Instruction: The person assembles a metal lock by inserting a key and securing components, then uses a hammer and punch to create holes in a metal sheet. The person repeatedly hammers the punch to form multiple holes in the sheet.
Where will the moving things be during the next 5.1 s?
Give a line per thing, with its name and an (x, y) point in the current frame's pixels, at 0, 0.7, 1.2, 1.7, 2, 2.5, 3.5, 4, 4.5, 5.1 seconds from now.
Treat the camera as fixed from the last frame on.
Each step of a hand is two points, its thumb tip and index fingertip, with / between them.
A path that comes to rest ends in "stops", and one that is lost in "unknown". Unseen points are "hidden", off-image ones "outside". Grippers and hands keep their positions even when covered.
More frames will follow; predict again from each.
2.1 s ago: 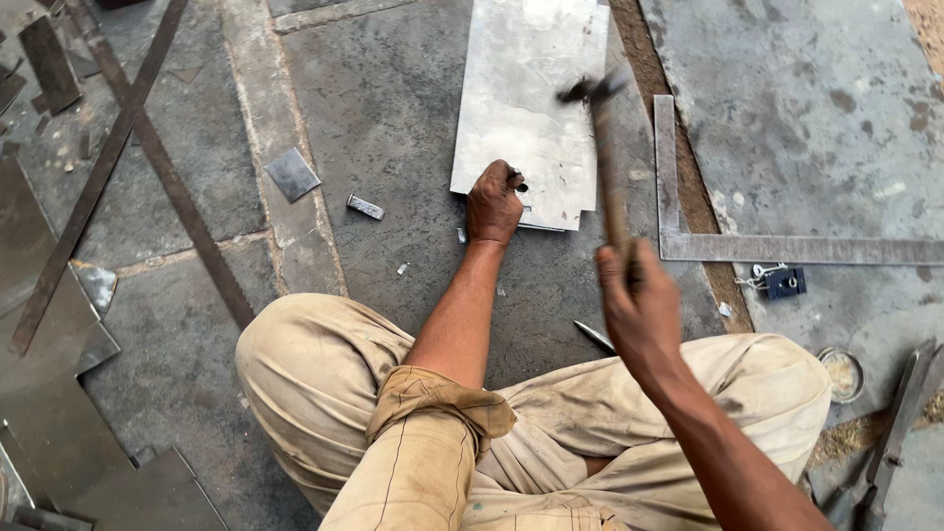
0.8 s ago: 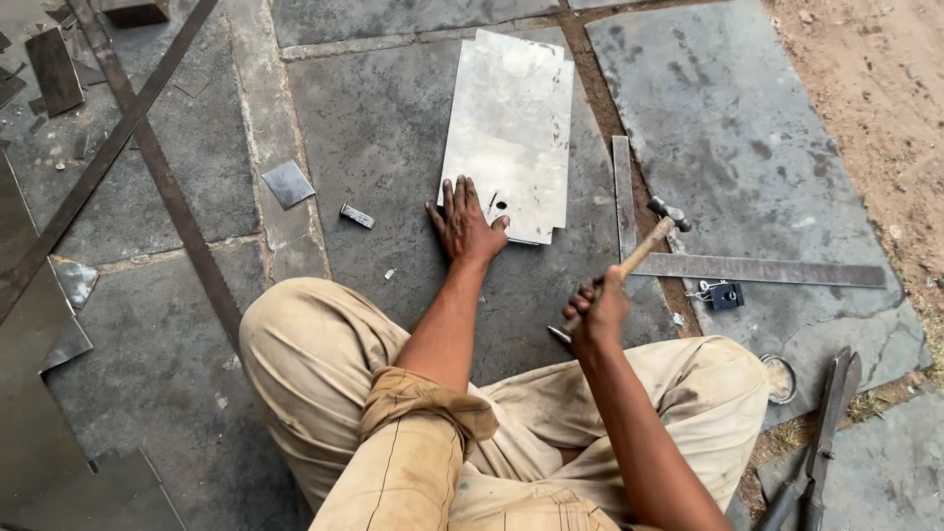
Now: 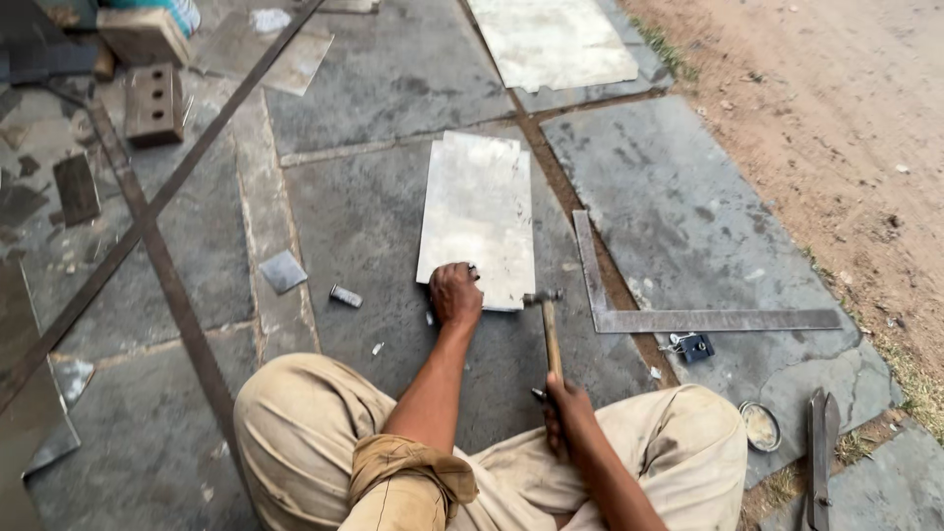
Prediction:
ball-peen hammer with wooden handle: (553, 351) (559, 358) (560, 347) (540, 299) (749, 353) (728, 344) (578, 332) (542, 322) (581, 350) (602, 354)
thin steel nail: (472, 270) (477, 266) (489, 275) (496, 279) (496, 280) (497, 281) (491, 279) (491, 279) (494, 257) hidden
left hand: (473, 270)/(467, 264) (478, 258)/(477, 259) (492, 273)/(493, 275) (499, 277)/(497, 278) (499, 278)/(497, 281) (497, 279)/(496, 281) (506, 309)/(464, 256) (498, 303)/(471, 257) (492, 257)/(493, 256) (520, 307)/(498, 271)
right hand: (550, 367)/(549, 389) (552, 375)/(546, 396) (551, 376)/(550, 397) (550, 342)/(561, 354) (665, 345)/(651, 339) (606, 340)/(607, 340) (566, 349)/(557, 366) (538, 347)/(538, 369) (577, 364)/(568, 382) (583, 351)/(567, 367)

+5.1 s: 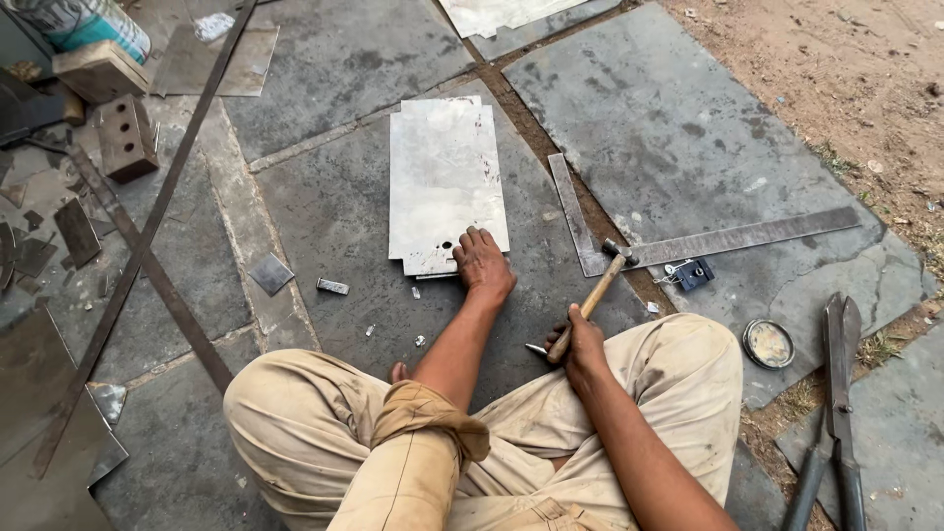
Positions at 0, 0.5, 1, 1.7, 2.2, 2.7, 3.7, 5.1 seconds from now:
ball-peen hammer with wooden handle: (593, 296) (591, 299) (586, 290) (579, 290) (579, 290) (579, 290) (588, 298) (555, 267)
silver metal sheet with notched corners: (445, 184) (449, 192) (450, 232) (454, 221) (438, 238) stops
thick pointed steel punch: (538, 350) (538, 350) (547, 353) (558, 358) (523, 385) (445, 241) (450, 251) (459, 263)
left hand: (509, 263)/(480, 231) (489, 257)/(486, 255) (491, 322)/(485, 320) (545, 376)/(546, 369) (508, 388)/(505, 386) (460, 248)/(452, 245) (464, 260)/(455, 253) (463, 271)/(462, 256)
right hand: (574, 296)/(562, 314) (570, 298)/(561, 312) (528, 305)/(549, 289) (508, 279)/(513, 256) (496, 303)/(502, 278) (490, 306)/(496, 280) (574, 323)/(582, 314) (558, 314)/(573, 288)

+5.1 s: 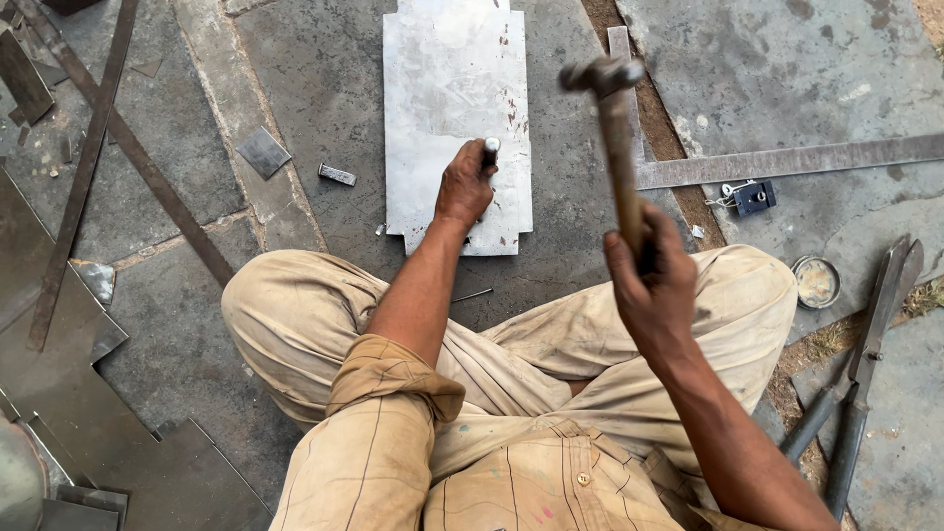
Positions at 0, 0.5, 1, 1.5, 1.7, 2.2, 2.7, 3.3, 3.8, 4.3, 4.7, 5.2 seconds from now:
ball-peen hammer with wooden handle: (624, 180) (581, 201) (625, 236) (619, 232) (617, 232) (621, 229) (621, 228) (621, 227) (624, 229) (624, 228) (624, 227) (559, 190)
silver metal sheet with notched corners: (457, 125) (457, 125) (459, 128) outside (414, 24) (480, 87) (487, 94) (502, 100) (502, 100) (502, 102) (506, 106) (509, 116)
thick pointed steel punch: (488, 156) (493, 155) (527, 182) (571, 217) stops
left hand: (489, 165)/(489, 147) (494, 166)/(490, 149) (495, 267)/(508, 205) (365, 26)/(370, 18) (349, 122)/(347, 113) (460, 193)/(463, 211) (462, 202)/(465, 217) (479, 205)/(483, 224) (481, 207)/(487, 224) (468, 203)/(455, 218) (479, 210)/(475, 226) (470, 195)/(443, 207)
right hand: (613, 236)/(635, 206) (578, 250)/(592, 240) (617, 240)/(607, 243) (609, 236)/(601, 242) (609, 236)/(598, 240) (617, 237)/(606, 241) (616, 236)/(606, 241) (613, 235)/(610, 243) (614, 235)/(613, 243) (614, 235)/(614, 242) (611, 237)/(613, 242) (570, 243)/(582, 203)

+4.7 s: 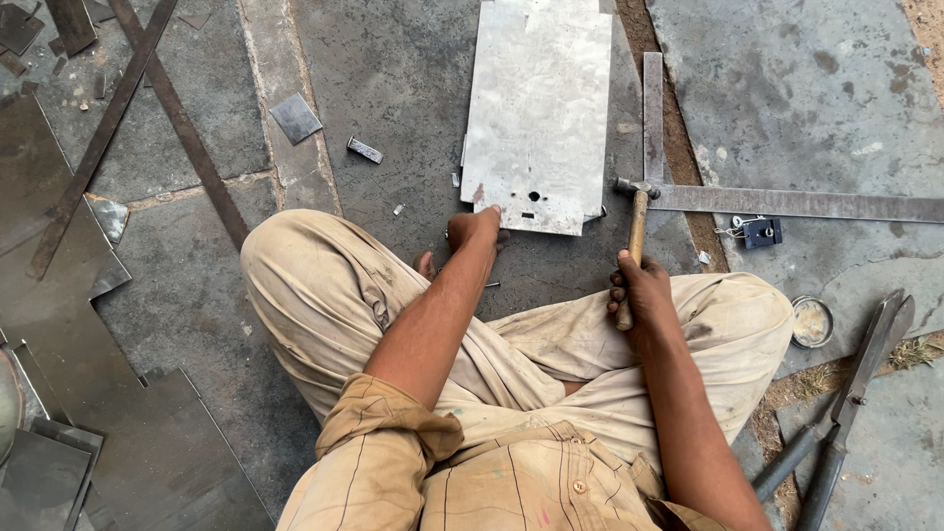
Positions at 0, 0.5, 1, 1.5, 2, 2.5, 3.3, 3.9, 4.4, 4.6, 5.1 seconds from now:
ball-peen hammer with wooden handle: (636, 243) (580, 197) (551, 195) (547, 193) (582, 193) (573, 193) (591, 194) (614, 193) (639, 199) (652, 196) (604, 181)
silver metal sheet with notched corners: (537, 112) (538, 123) (541, 130) (539, 132) (534, 117) (523, 92) stops
thick pointed steel punch: (597, 215) (597, 215) (597, 215) (597, 215) (597, 215) (597, 215) (597, 215) (597, 215) (597, 215) (604, 219) (461, 98)
left hand: (495, 209)/(488, 225) (488, 193)/(460, 201) (492, 196)/(469, 204) (490, 195)/(467, 205) (471, 178)/(457, 195) (468, 160)/(451, 176) (468, 163)/(434, 168) (493, 276)/(492, 269) (561, 234)/(563, 231) (588, 225)/(588, 219) (475, 100)/(462, 91)
right hand: (621, 252)/(622, 257) (581, 251)/(598, 214) (557, 246)/(571, 207) (551, 244)/(565, 204) (570, 236)/(593, 207) (563, 235)/(584, 208) (574, 226)/(600, 203) (593, 223)/(614, 209) (612, 218)/(613, 232) (616, 216)/(621, 232) (564, 205)/(580, 202)

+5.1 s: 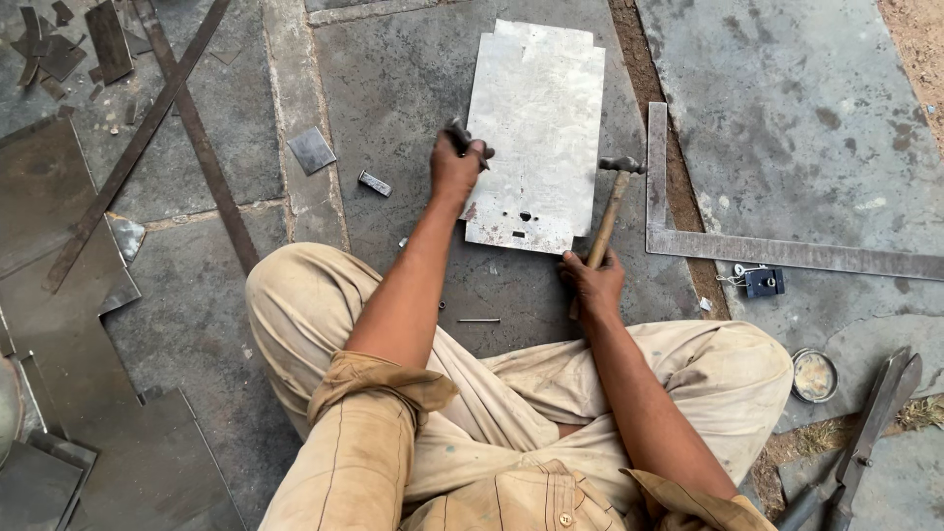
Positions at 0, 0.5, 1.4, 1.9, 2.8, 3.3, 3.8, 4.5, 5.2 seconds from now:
ball-peen hammer with wooden handle: (606, 224) (611, 234) (797, 278) (599, 245) (591, 226) (625, 192) (616, 210) (617, 225) (567, 188)
thick pointed steel punch: (468, 145) (483, 167) (505, 171) (481, 170) (435, 163) (452, 192) stops
thin steel nail: (478, 320) (478, 320) (478, 320) (478, 320) (478, 320) (478, 320) (492, 254) (512, 165) (515, 164)
left hand: (484, 141)/(472, 132) (497, 165)/(484, 157) (519, 180)/(510, 167) (504, 163)/(490, 151) (447, 164)/(436, 164) (461, 248)/(457, 242) (492, 314)/(492, 309) (506, 149)/(508, 145) (518, 167)/(518, 165)
right hand: (567, 246)/(583, 243) (567, 260)/(584, 259) (682, 278)/(672, 284) (588, 295)/(599, 311) (562, 265)/(584, 266) (575, 222)/(590, 213) (570, 234)/(585, 223) (570, 243)/(587, 243) (570, 243)/(585, 258)

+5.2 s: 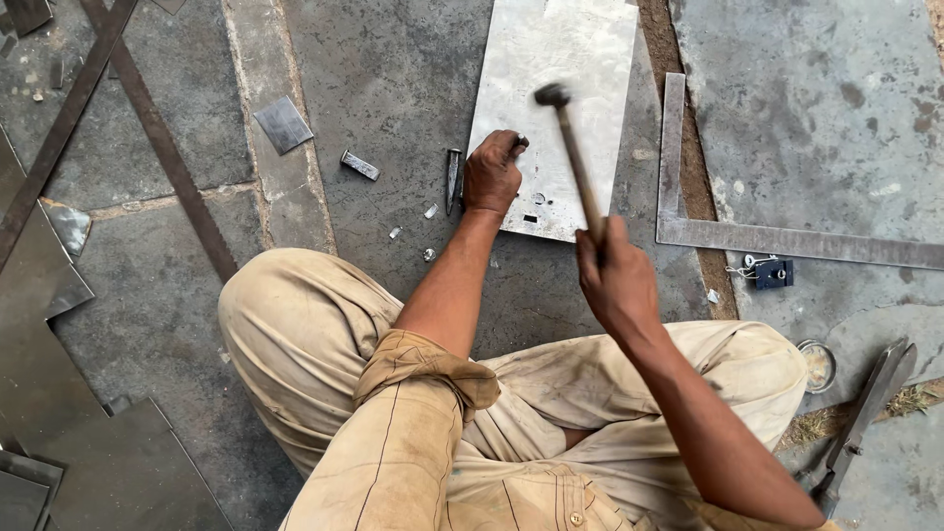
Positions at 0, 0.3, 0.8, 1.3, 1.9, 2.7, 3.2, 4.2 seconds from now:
ball-peen hammer with wooden handle: (580, 174) (781, 199) (693, 147) (645, 182) (620, 194) (565, 215) (591, 246) (625, 238)
silver metal sheet with notched corners: (553, 111) (553, 111) (553, 111) (553, 111) (553, 111) (553, 111) (553, 111) (554, 89)
thin steel nail: (521, 145) (521, 145) (523, 146) (524, 145) (520, 141) (515, 147) (510, 129) hidden
left hand: (519, 143)/(520, 141) (522, 144)/(521, 143) (519, 144)/(520, 142) (519, 145)/(520, 143) (527, 150)/(519, 126) (527, 172)/(486, 121) (517, 124)/(516, 129) (507, 194)/(510, 214)
right hand: (581, 237)/(596, 252) (694, 246)/(683, 238) (655, 249)/(649, 256) (605, 247)/(614, 255) (608, 237)/(607, 256) (560, 244)/(562, 266) (585, 274)/(580, 295) (601, 295)/(601, 307)

